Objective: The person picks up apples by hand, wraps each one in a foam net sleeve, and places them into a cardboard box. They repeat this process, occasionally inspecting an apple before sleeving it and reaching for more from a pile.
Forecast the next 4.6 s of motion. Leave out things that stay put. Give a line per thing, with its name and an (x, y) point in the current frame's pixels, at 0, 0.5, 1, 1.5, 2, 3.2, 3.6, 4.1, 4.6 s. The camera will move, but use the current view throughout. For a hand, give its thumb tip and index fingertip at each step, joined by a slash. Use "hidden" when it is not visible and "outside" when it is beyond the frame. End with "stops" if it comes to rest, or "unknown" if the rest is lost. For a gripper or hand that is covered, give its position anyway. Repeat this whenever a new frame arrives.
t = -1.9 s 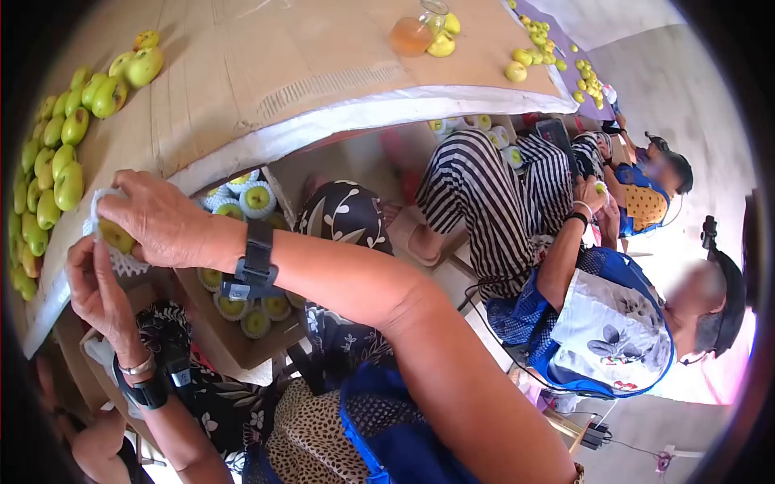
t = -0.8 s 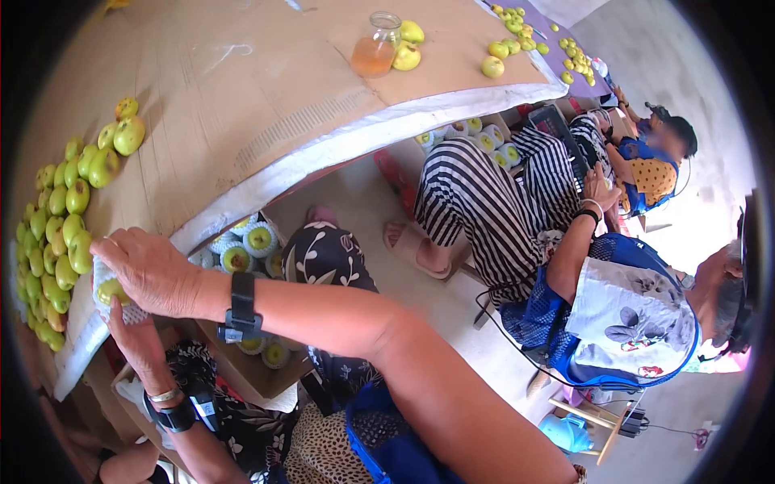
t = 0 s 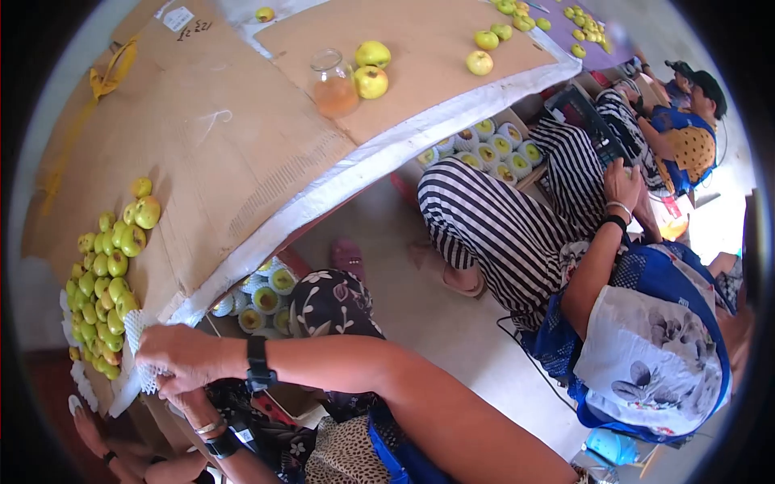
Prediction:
yellow-green apple: (145, 353) (149, 376) (164, 374) (151, 391) (192, 425) (205, 432) (223, 418) (252, 429) (259, 424)
white foam net sleeve: (142, 348) (150, 381) (162, 371) (153, 396) (192, 425) (196, 430) (216, 415) (251, 428) (256, 421)
left hand: (148, 361)/(148, 340) (149, 395)/(145, 369) (165, 372)/(170, 346) (143, 409)/(149, 379) (168, 457)/(172, 417) (216, 449)/(200, 411) (250, 430)/(215, 406) (280, 447)/(223, 413) (279, 459)/(214, 412)
right hand: (166, 389)/(151, 368) (178, 384)/(157, 349) (189, 399)/(165, 378) (154, 375)/(151, 340) (183, 387)/(172, 397) (220, 431)/(207, 413) (239, 410)/(224, 404) (255, 418)/(236, 403) (255, 405)/(242, 395)

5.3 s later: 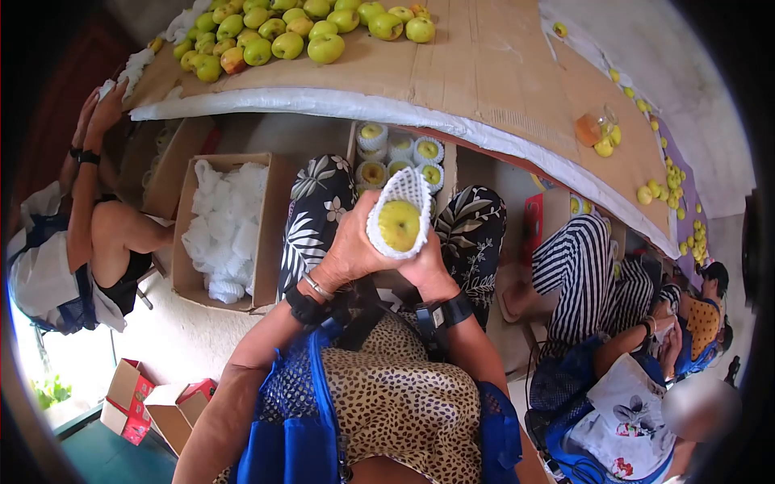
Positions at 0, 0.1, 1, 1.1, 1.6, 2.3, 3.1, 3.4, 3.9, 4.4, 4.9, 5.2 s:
yellow-green apple: (398, 225) (389, 214) (402, 216) (408, 237) (411, 237) (421, 223) (425, 246) (425, 244) (388, 199) (449, 200) (377, 210) (390, 210)
white foam net sleeve: (400, 217) (389, 206) (401, 213) (406, 233) (409, 239) (421, 223) (424, 246) (425, 244) (388, 192) (450, 199) (377, 210) (390, 210)
left hand: (414, 251)/(392, 199) (408, 242)/(379, 187) (401, 244)/(379, 191) (406, 255)/(396, 202) (409, 255)/(405, 202) (422, 248)/(408, 196) (423, 260)/(420, 210) (418, 259)/(416, 212) (392, 211)/(358, 159) (394, 184)/(404, 156) (352, 182)/(381, 181) (343, 175)/(371, 171)
right hand: (421, 201)/(394, 192) (441, 194)/(405, 187) (425, 246)/(440, 222) (442, 227)/(463, 180) (438, 230)/(440, 219) (431, 219)/(457, 191) (436, 215)/(450, 209) (444, 213)/(456, 208) (404, 250)/(423, 180) (426, 230)/(462, 181) (384, 253)/(423, 197) (432, 264)/(457, 193)

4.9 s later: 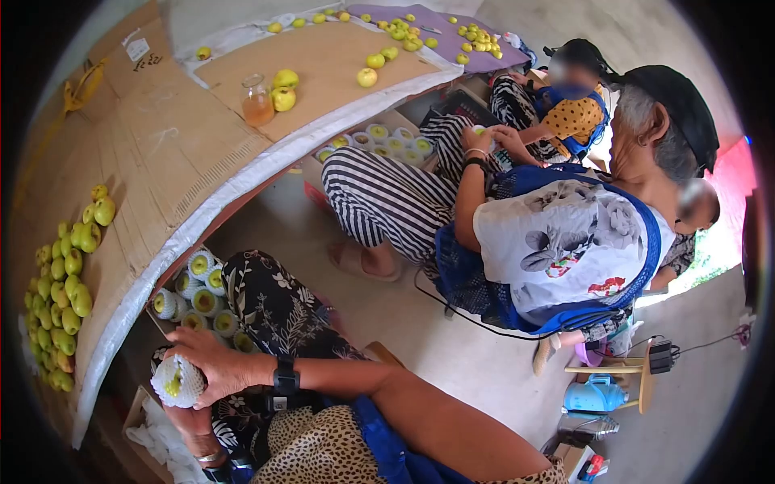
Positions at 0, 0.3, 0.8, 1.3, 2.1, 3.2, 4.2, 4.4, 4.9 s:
yellow-green apple: (177, 382) (174, 381) (182, 379) (174, 405) (171, 418) (200, 380) (204, 384) (202, 374) (205, 378)
white foam net sleeve: (177, 382) (174, 381) (180, 377) (173, 404) (172, 419) (199, 380) (198, 383) (199, 378) (206, 379)
left hand: (156, 379)/(168, 356) (150, 381)/(158, 358) (154, 371)/(165, 352) (141, 398)/(150, 373) (146, 418)/(148, 391) (180, 380)/(185, 373) (188, 380)/(196, 373) (191, 373)/(193, 358) (181, 371)/(190, 357)
right hand: (203, 403)/(173, 355) (195, 404)/(168, 341) (192, 385)/(190, 377) (166, 422)/(155, 400) (179, 425)/(158, 398) (210, 374)/(190, 362) (206, 397)/(187, 367) (201, 386)/(188, 359) (204, 351)/(199, 348)

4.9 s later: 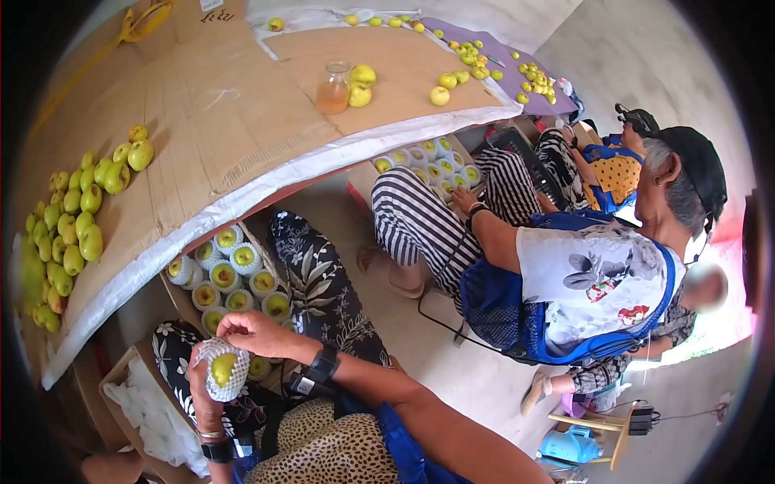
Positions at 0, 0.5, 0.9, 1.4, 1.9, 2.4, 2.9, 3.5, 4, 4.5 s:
yellow-green apple: (224, 369) (207, 361) (204, 356) (198, 356) (191, 371) (206, 366) stops
white foam net sleeve: (224, 370) (209, 365) (203, 365) (197, 364) (192, 373) (205, 367) stops
left hand: (198, 358)/(209, 343) (186, 355)/(203, 344) (180, 359)/(189, 344) (175, 362)/(186, 345) (164, 372)/(171, 339) (178, 369)/(187, 345) (177, 363)/(191, 345) (183, 363)/(185, 351) (195, 359)/(199, 342) (191, 361)/(198, 349)
right hand: (229, 340)/(223, 335) (228, 347)/(217, 336) (222, 376)/(214, 358) (219, 370)/(216, 367) (212, 341)/(208, 337) (218, 339)/(216, 341) (216, 345)/(216, 343) (208, 388)/(189, 340) (214, 385)/(185, 330) (209, 387)/(179, 341)

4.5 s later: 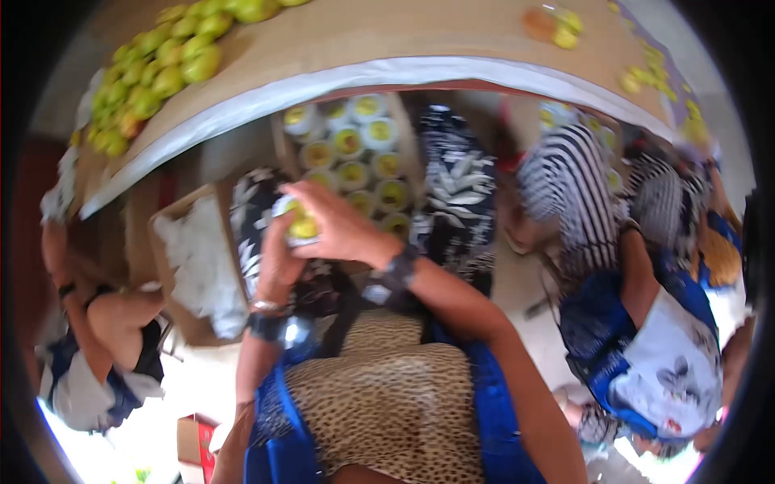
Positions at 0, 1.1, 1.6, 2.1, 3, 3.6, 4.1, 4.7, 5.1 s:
yellow-green apple: (302, 221) (299, 217) (279, 219) (274, 201) (333, 243) (343, 245) (346, 248) (334, 252) (333, 250)
white foam net sleeve: (297, 221) (298, 218) (279, 219) (276, 199) (336, 246) (345, 245) (348, 248) (336, 252) (335, 250)
left hand: (285, 213)/(299, 203) (299, 215)/(299, 196) (257, 205)/(276, 199) (265, 181)/(280, 178) (260, 211)/(272, 204) (271, 211)/(277, 204) (273, 211)/(279, 205) stops
right hand: (296, 250)/(285, 186) (301, 248)/(285, 178) (273, 231)/(261, 159) (278, 202)/(281, 192) (335, 240)/(343, 238) (347, 247)/(349, 233) (347, 250)/(354, 233) (340, 260)/(340, 237) (337, 252)/(344, 233)

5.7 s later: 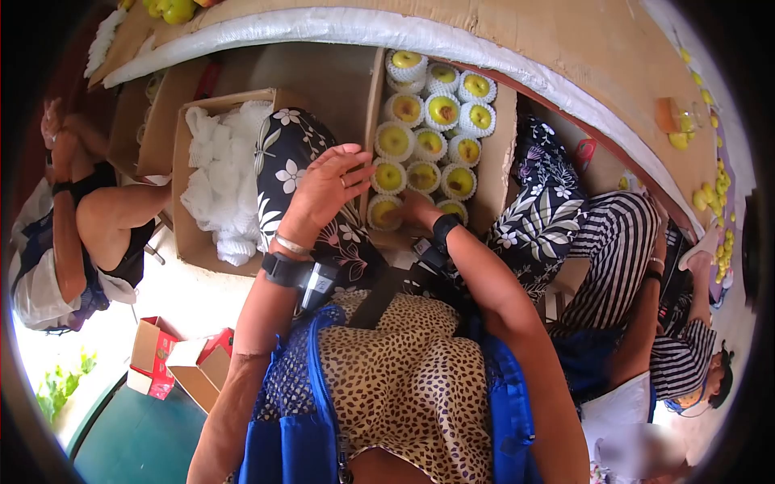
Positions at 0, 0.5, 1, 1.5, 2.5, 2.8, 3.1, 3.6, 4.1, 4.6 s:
white foam net sleeve: hidden hidden hidden hidden hidden hidden hidden (218, 190) (208, 163) (357, 217)
left hand: (346, 152)/(357, 148) (232, 190)/(239, 181) (253, 211)/(258, 201) (257, 211)/(263, 201) (258, 212)/(266, 202) (258, 213)/(265, 203) (257, 220)/(252, 209) (230, 203)/(225, 186) (219, 169)/(209, 169) (344, 210)/(345, 170)
right hand: (386, 217)/(394, 195) (412, 210)/(413, 190) (387, 214)/(399, 198) (390, 217)/(400, 201) (386, 216)/(401, 208) (387, 213)/(398, 204) (401, 190)/(410, 198) (401, 187)/(401, 189) (422, 183)/(418, 184) (390, 186)/(372, 186)

